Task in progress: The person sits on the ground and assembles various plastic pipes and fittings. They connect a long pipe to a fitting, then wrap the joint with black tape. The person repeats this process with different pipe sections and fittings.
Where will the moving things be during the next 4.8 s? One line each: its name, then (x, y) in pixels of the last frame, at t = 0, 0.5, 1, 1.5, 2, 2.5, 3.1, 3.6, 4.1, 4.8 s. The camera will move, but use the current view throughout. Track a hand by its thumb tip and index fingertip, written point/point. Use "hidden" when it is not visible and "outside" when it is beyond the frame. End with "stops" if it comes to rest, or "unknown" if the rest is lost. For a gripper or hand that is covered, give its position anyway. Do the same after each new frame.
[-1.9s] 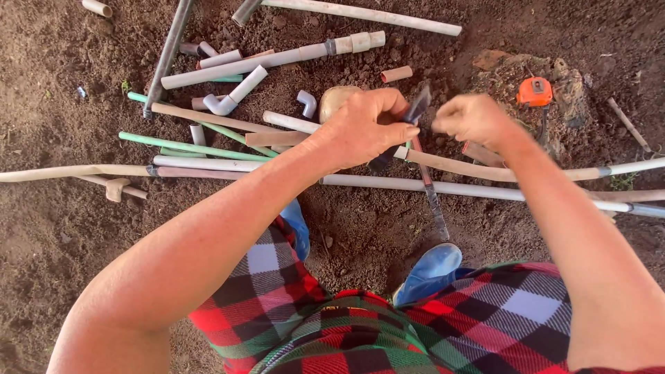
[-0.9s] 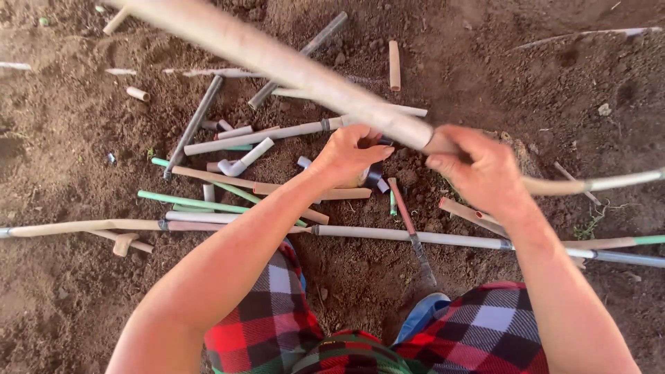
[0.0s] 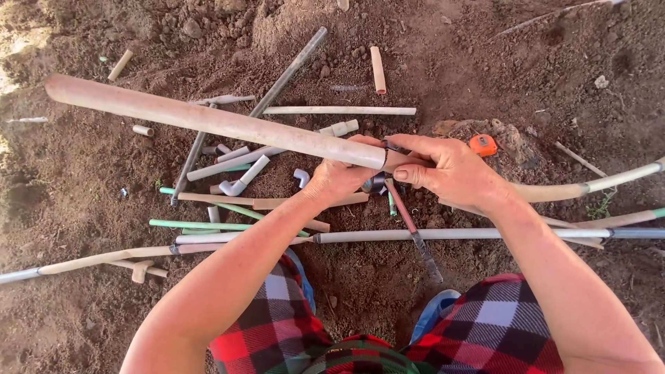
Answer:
black tape roll: (375, 181) (377, 163) (367, 162) (358, 166) (365, 166) (372, 165) (383, 145) (384, 133) (380, 141) (377, 159)
long jointed white and tan pipe: (398, 161) (400, 145) (394, 138) (386, 145) (397, 143) (397, 139) (379, 170) (387, 193) (380, 202) (391, 192)
left hand: (384, 168)/(383, 151) (391, 176)/(390, 160) (385, 170)/(373, 153) (365, 133)/(360, 136) (377, 148)/(360, 145) (375, 186)/(367, 178) (385, 161)/(375, 162) (396, 139)/(383, 140) (394, 150)/(381, 155) (368, 194)/(349, 190)
right hand: (392, 170)/(390, 135) (403, 158)/(391, 130) (402, 147)/(396, 122) (393, 153)/(389, 131) (387, 150)/(381, 130) (387, 141)/(385, 124) (381, 172)/(377, 167) (377, 198)/(375, 173) (382, 199)/(372, 173) (396, 194)/(378, 160)

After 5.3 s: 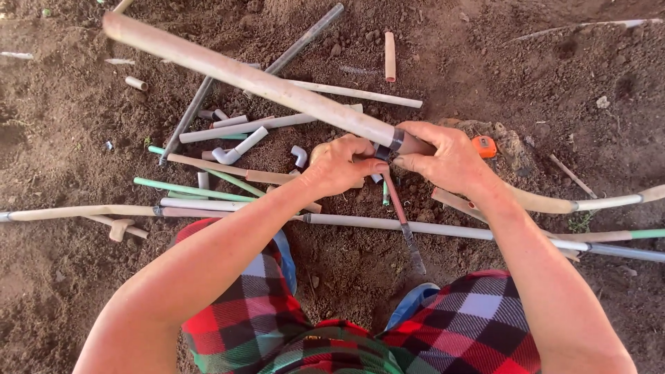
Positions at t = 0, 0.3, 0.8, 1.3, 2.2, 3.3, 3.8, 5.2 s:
black tape roll: (380, 154) (374, 157) (395, 172) (404, 137) hidden (380, 160) (372, 180) (357, 179)
long jointed white and tan pipe: (410, 143) (407, 132) (394, 151) (384, 185) (393, 166) (410, 151) (397, 160) (384, 155)
left hand: (385, 167)/(375, 166) (378, 178)/(365, 184) (387, 189)/(380, 189) (409, 149)/(398, 162) (398, 146)/(377, 158) (386, 174)/(382, 149) (387, 167)/(384, 163) (370, 168)/(370, 167)
right hand: (399, 166)/(395, 131) (391, 151)/(390, 124) (380, 166)/(383, 146) (376, 192)/(373, 174) (390, 177)/(380, 152) (400, 155)/(398, 137) (386, 161)/(382, 145) (366, 154)/(370, 136)

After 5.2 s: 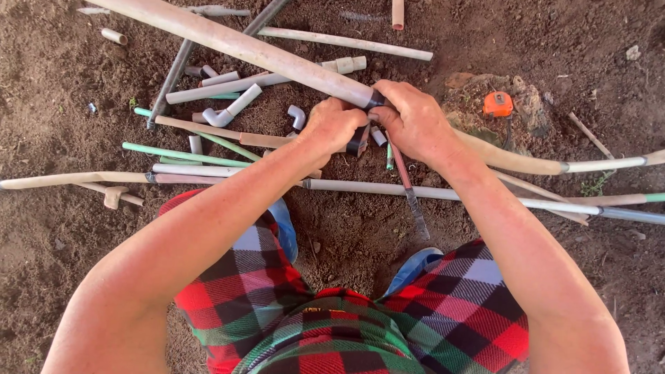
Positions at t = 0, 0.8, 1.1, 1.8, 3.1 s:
black tape roll: (359, 139) (359, 158) (374, 137) (361, 151) (398, 130)
long jointed white and tan pipe: (391, 107) (428, 98) (421, 122) (440, 149) (440, 149)
left hand: (374, 126)/(374, 125) (367, 136)/(367, 134) (371, 111)/(365, 105) (370, 158)/(377, 148) (387, 113)/(389, 99)
right hand: (369, 110)/(373, 88) (410, 113)/(412, 89) (406, 141)/(402, 118) (384, 161)/(384, 155) (385, 147)/(389, 141)

